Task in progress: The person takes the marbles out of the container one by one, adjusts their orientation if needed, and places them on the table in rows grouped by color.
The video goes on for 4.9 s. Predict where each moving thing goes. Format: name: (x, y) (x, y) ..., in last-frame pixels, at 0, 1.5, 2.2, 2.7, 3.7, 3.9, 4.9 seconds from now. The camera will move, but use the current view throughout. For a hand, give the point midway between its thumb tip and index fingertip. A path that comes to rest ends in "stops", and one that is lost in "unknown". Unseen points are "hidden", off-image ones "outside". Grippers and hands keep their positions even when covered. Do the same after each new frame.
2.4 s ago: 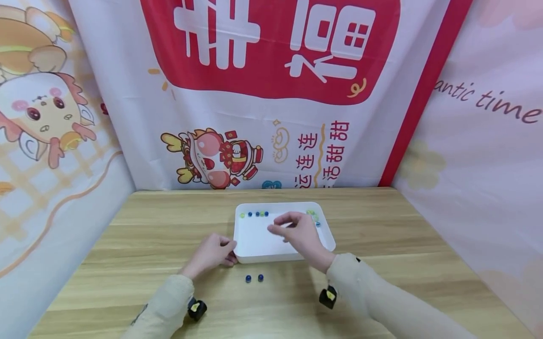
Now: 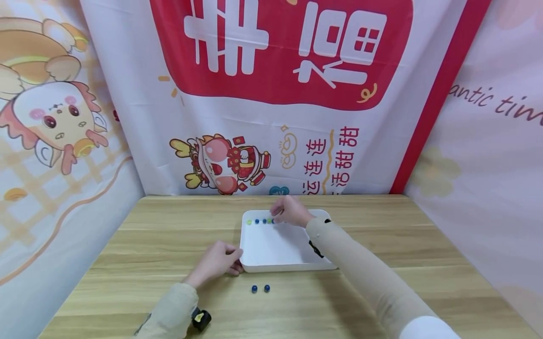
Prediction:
dark blue marble: (274, 221) (275, 220) (285, 218) (286, 221) (288, 229) (287, 233) (283, 267)
right hand: (269, 217) (268, 222) (280, 218) (282, 215) (283, 229) (283, 234) (279, 267)

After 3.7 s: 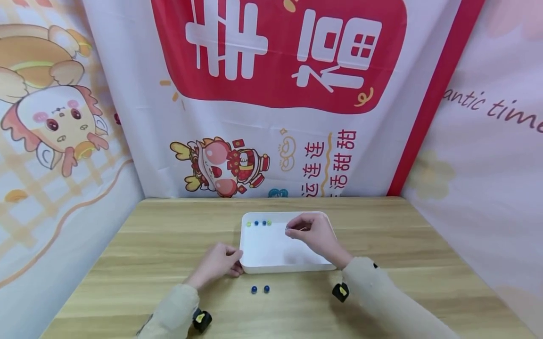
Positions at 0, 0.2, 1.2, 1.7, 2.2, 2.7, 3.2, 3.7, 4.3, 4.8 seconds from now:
dark blue marble: (288, 229) (287, 232) (284, 266) (280, 274) (280, 279) (282, 281) (279, 283) stops
right hand: (282, 229) (282, 234) (279, 267) (276, 275) (276, 279) (278, 283) (274, 283) stops

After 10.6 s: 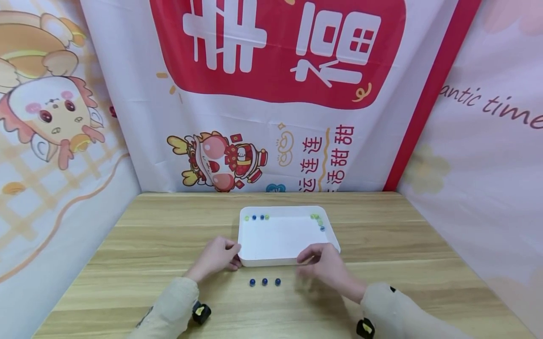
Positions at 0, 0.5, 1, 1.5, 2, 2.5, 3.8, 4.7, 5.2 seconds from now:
dark blue marble: (322, 228) (322, 228) (322, 228) (322, 228) (322, 228) (320, 228) (312, 236) (294, 261) (297, 261)
right hand: (293, 264) (312, 230) (318, 224) (318, 225) (317, 230) (317, 230) (307, 236) (292, 261) (294, 261)

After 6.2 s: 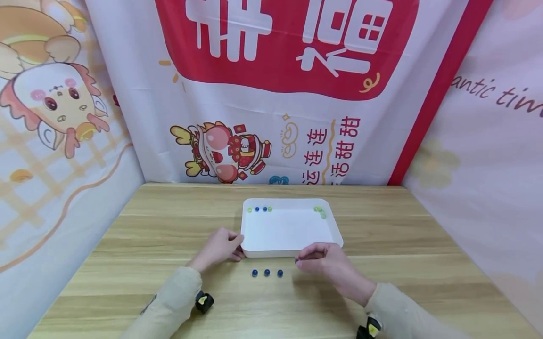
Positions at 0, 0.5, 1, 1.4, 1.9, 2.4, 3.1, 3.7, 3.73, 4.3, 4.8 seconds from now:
dark blue marble: (297, 260) (295, 268) (292, 271) stops
right hand: (293, 259) (291, 267) (289, 270) stops

